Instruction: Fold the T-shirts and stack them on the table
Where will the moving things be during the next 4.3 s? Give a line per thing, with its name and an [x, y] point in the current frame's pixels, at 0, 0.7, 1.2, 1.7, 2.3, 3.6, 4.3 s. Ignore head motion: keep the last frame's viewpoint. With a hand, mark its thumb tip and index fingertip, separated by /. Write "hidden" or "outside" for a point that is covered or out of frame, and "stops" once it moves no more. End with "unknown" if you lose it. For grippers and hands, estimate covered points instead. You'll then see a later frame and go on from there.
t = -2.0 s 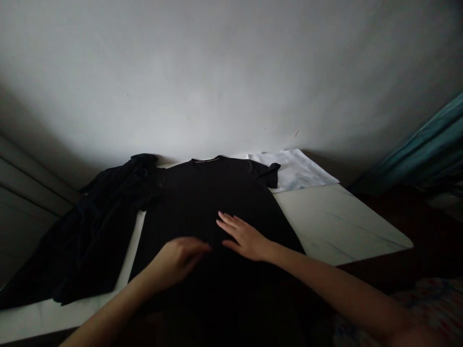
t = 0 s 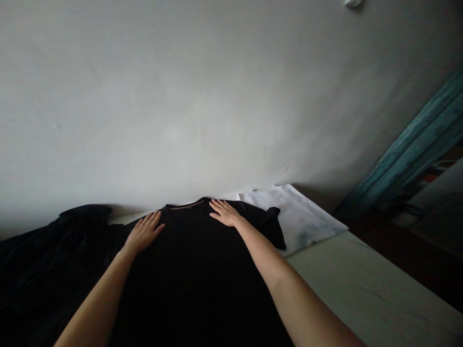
black T-shirt: [194, 280] [194, 280] [196, 284] [197, 278] [196, 281] [198, 330] [198, 330]
left hand: [160, 228]/[162, 218] [179, 236]/[179, 224] [172, 238]/[171, 228] [165, 212]/[163, 212] [173, 209]/[174, 208] [119, 324]/[121, 292] outside
right hand: [209, 215]/[208, 204] [184, 231]/[184, 220] [197, 209]/[197, 210] [203, 203]/[205, 201] [195, 207]/[193, 208] [144, 281]/[142, 260] [151, 272]/[148, 257]

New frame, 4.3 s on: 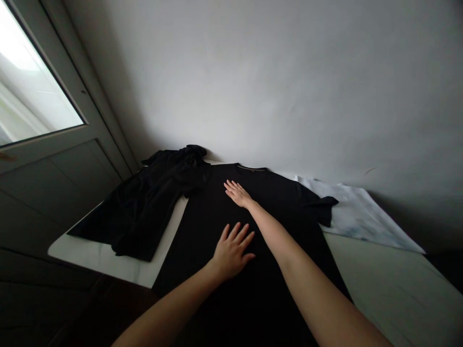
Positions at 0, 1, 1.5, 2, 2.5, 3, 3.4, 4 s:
black T-shirt: [245, 236] [245, 236] [245, 236] [230, 224] [235, 228] [240, 233] [244, 235] [242, 226]
left hand: [255, 257]/[256, 234] [186, 263]/[192, 239] [183, 176]/[174, 169] [178, 171]/[179, 170] [198, 189]/[190, 180] [198, 211]/[200, 203] [220, 225]/[224, 216] [221, 171]/[225, 168]
right hand: [226, 191]/[223, 184] [322, 285]/[324, 259] [204, 172]/[198, 170] [188, 174]/[182, 173] [209, 172]/[205, 172] [237, 171]/[236, 172] [243, 171]/[242, 172] [241, 176]/[244, 175]

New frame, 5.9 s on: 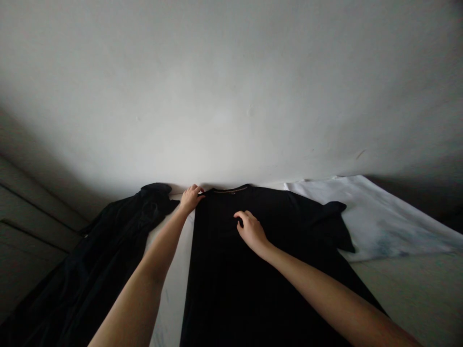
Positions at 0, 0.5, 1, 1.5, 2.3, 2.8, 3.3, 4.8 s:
black T-shirt: [242, 270] [247, 278] [261, 309] [275, 327] [279, 325] [274, 309] [256, 297] [256, 297]
left hand: [203, 196]/[204, 192] [211, 211]/[210, 201] [194, 309]/[189, 296] outside unknown
right hand: [240, 223]/[234, 218] [241, 221]/[237, 215] [231, 254]/[222, 246] outside outside [221, 336]/[212, 317] [213, 250]/[213, 234] [222, 233]/[235, 214]

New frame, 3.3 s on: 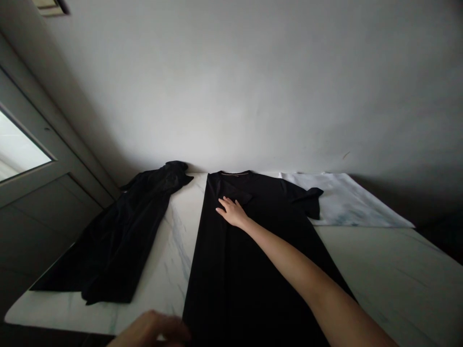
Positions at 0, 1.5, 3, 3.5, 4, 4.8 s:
black T-shirt: [246, 251] [246, 251] [254, 227] [249, 228] [245, 227] [239, 214]
left hand: [183, 342]/[186, 339] [217, 186]/[217, 180] [311, 183]/[308, 174] [257, 172]/[258, 175] [250, 179]/[249, 173] [244, 188]/[243, 183]
right hand: [218, 208]/[218, 199] [226, 199]/[236, 188] [310, 235]/[310, 228] [293, 238]/[282, 220] [276, 224]/[278, 223] [268, 175]/[266, 174]

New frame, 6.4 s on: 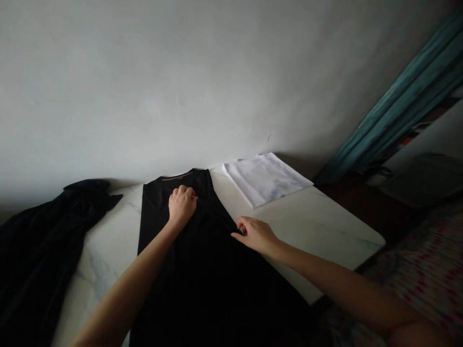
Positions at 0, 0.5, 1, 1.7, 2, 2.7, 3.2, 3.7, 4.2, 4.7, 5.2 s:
black T-shirt: [187, 246] [192, 262] [191, 255] [192, 256] [194, 255] [193, 255] [199, 262] [200, 262] [191, 249] [191, 251] [189, 244]
left hand: [196, 200]/[196, 199] [235, 260]/[241, 247] [233, 263]/[241, 256] [219, 215]/[230, 211] [210, 208]/[222, 205] [236, 218]/[228, 203] [256, 304]/[269, 288] [249, 298]/[258, 302] [254, 304]/[258, 306] [223, 216]/[225, 203] [196, 191]/[194, 186]
right hand: [235, 233]/[239, 229] [245, 247]/[244, 243] [243, 273]/[236, 250] [269, 299]/[250, 268] [282, 307]/[257, 273] [263, 304]/[248, 279] [265, 304]/[258, 292] outside outside [244, 266]/[235, 243] [238, 272]/[231, 240]

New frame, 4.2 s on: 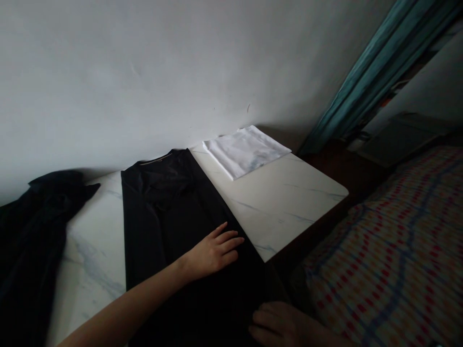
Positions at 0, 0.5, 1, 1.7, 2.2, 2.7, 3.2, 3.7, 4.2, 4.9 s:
left hand: [231, 257]/[235, 259] [203, 191]/[204, 179] [175, 171]/[172, 167] [167, 176]/[159, 175] [159, 179]/[156, 178] [183, 191]/[185, 181] [183, 208]/[185, 193] [174, 195]/[180, 196] [158, 182]/[154, 185] [173, 199]/[176, 189]
right hand: [259, 332]/[247, 334] [222, 230]/[213, 211] [218, 235]/[210, 210] [185, 152]/[179, 153] [185, 152]/[182, 154] [183, 180]/[181, 173] [199, 223]/[195, 204] [183, 170]/[178, 168] [175, 171]/[175, 166] [174, 183]/[173, 172]

